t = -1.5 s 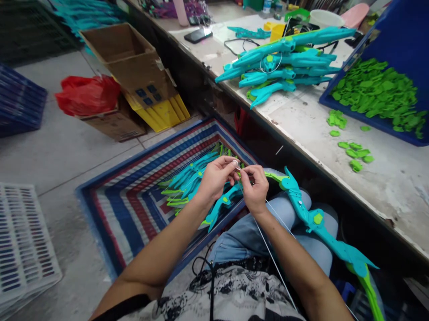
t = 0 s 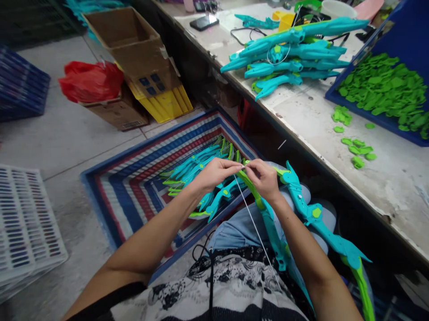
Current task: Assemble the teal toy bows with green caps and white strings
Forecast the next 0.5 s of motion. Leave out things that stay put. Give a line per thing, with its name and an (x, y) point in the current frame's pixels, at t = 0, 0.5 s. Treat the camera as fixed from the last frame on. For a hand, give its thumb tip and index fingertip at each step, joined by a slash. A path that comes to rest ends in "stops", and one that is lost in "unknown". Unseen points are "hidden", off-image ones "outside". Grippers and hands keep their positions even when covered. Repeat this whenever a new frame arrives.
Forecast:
white string: (244, 166) (283, 212)
left hand: (245, 169)/(244, 170) (218, 175)/(219, 168)
right hand: (248, 167)/(245, 171) (283, 185)/(281, 182)

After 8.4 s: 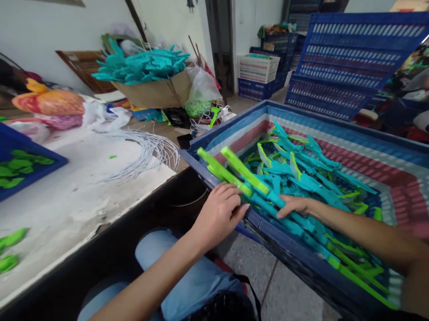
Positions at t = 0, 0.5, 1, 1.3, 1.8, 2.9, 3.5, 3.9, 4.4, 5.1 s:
teal toy bow: (302, 218) (239, 154) hidden hidden outside outside (79, 320) (98, 303) (102, 302) (100, 286)
teal toy bow: (298, 227) (223, 178) hidden hidden outside outside outside outside stops
teal toy bow: (292, 232) (200, 218) hidden hidden outside outside outside stops
green cap: hidden hidden hidden hidden hidden hidden outside outside (39, 265) (66, 237)
left hand: (249, 205)/(240, 212) (245, 194)/(233, 163) unknown
right hand: (279, 217)/(264, 206) (197, 169)/(189, 146) unknown

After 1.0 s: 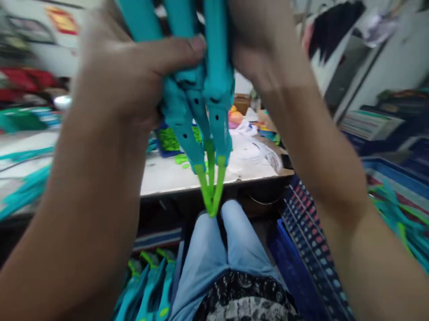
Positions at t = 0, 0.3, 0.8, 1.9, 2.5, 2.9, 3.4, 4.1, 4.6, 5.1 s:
teal toy bow: (216, 45) (164, 177) (190, 236) (211, 225) (214, 214) (221, 213) (219, 215) (222, 206) (214, 208) (216, 207)
teal toy bow: (184, 36) (168, 195) (195, 250) (210, 257) (224, 238) stops
teal toy bow: (151, 31) (170, 205) (206, 251) (220, 262) (212, 263) stops
green cap: hidden hidden hidden hidden (205, 170) (208, 168) (219, 178) (227, 174) (214, 203) (216, 203)
left hand: (215, 47)/(203, 22) (179, 180)/(178, 168) (209, 222)/(208, 218) (232, 251)/(228, 235) (235, 226)/(234, 223) (225, 213)/(215, 204) (221, 206)/(216, 206) (222, 199)/(219, 202) (215, 198)/(215, 204) (219, 199)/(219, 201)

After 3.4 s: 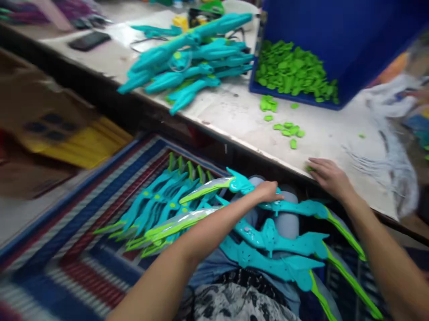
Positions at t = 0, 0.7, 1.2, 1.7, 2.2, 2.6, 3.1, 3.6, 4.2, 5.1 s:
teal toy bow: (276, 203) (286, 198) (277, 195) (280, 196) (276, 198) (280, 202) (284, 200) (286, 199) (289, 203) (288, 203)
green cap: (309, 168) (320, 167) (284, 195) (285, 195) (283, 198) (281, 200) hidden hidden hidden hidden
green cap: (293, 144) (293, 144) (293, 144) (293, 144) (293, 144) (293, 144) (309, 158) (306, 175) (304, 206) (328, 171)
left hand: (286, 199)/(278, 190) (293, 192)/(284, 188) (283, 183)/(279, 190) (289, 189)/(285, 189) (282, 194)/(280, 188) (282, 197)/(284, 190) (278, 205)/(281, 198) (288, 200)/(286, 199) (292, 201)/(290, 201) (293, 203)/(289, 201)
right hand: (313, 172)/(308, 168) (312, 165)/(317, 166) (286, 198)/(284, 194) (285, 199)/(282, 196) unknown

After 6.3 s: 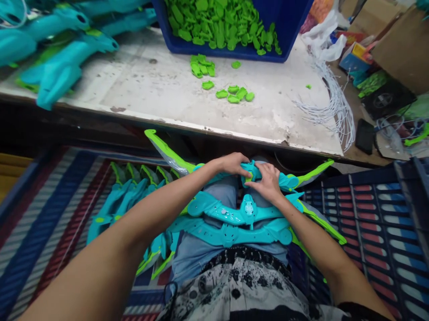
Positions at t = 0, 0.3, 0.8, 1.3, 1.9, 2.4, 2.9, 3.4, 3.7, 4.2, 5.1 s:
teal toy bow: (250, 174) (251, 178) (237, 170) (238, 169) (238, 169) (237, 168) (236, 167) (237, 168) (240, 170) (247, 174) (247, 173)
green cap: (249, 177) (244, 174) (236, 168) (239, 167) (239, 167) (239, 167) (239, 167) (239, 167) (242, 168) hidden hidden
white string: hidden hidden hidden (347, 132) (339, 181) (339, 180) (339, 177) (233, 175) (258, 196) (219, 201) (212, 178)
left hand: (252, 177)/(246, 171) (247, 181)/(251, 171) (232, 178)/(245, 172) (261, 215)/(259, 212) (301, 197)/(301, 197) (316, 201)/(316, 203) (313, 197)/(311, 200) unknown
right hand: (246, 178)/(252, 163) (249, 179)/(252, 170) (319, 165)/(313, 163) (341, 148)/(350, 143) (332, 197)/(329, 197) (327, 200)/(324, 200) (322, 199)/(325, 194) (323, 197)/(335, 185) (267, 181)/(264, 169) (236, 178)/(219, 166) (233, 179)/(220, 168)

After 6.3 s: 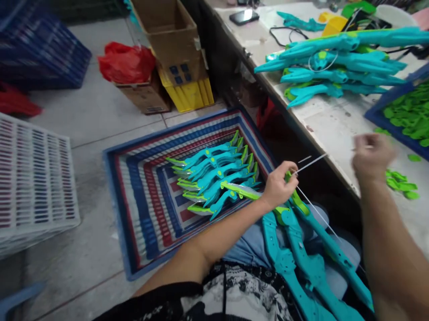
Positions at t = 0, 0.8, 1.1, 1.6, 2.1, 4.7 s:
teal toy bow: (325, 241) (342, 249) (347, 254) (355, 270) (345, 268) hidden
white string: (315, 210) (369, 265) (373, 269) (382, 283) (291, 174) hidden
left hand: (294, 176)/(299, 174) (296, 162)/(293, 162) (297, 161)/(293, 162) (296, 168)/(295, 167) (292, 175)/(292, 178) unknown
right hand: (351, 138)/(351, 143) (296, 163)/(292, 164) (296, 165)/(292, 155) (297, 165)/(290, 166) (296, 172)/(290, 176) (384, 199)/(383, 192)

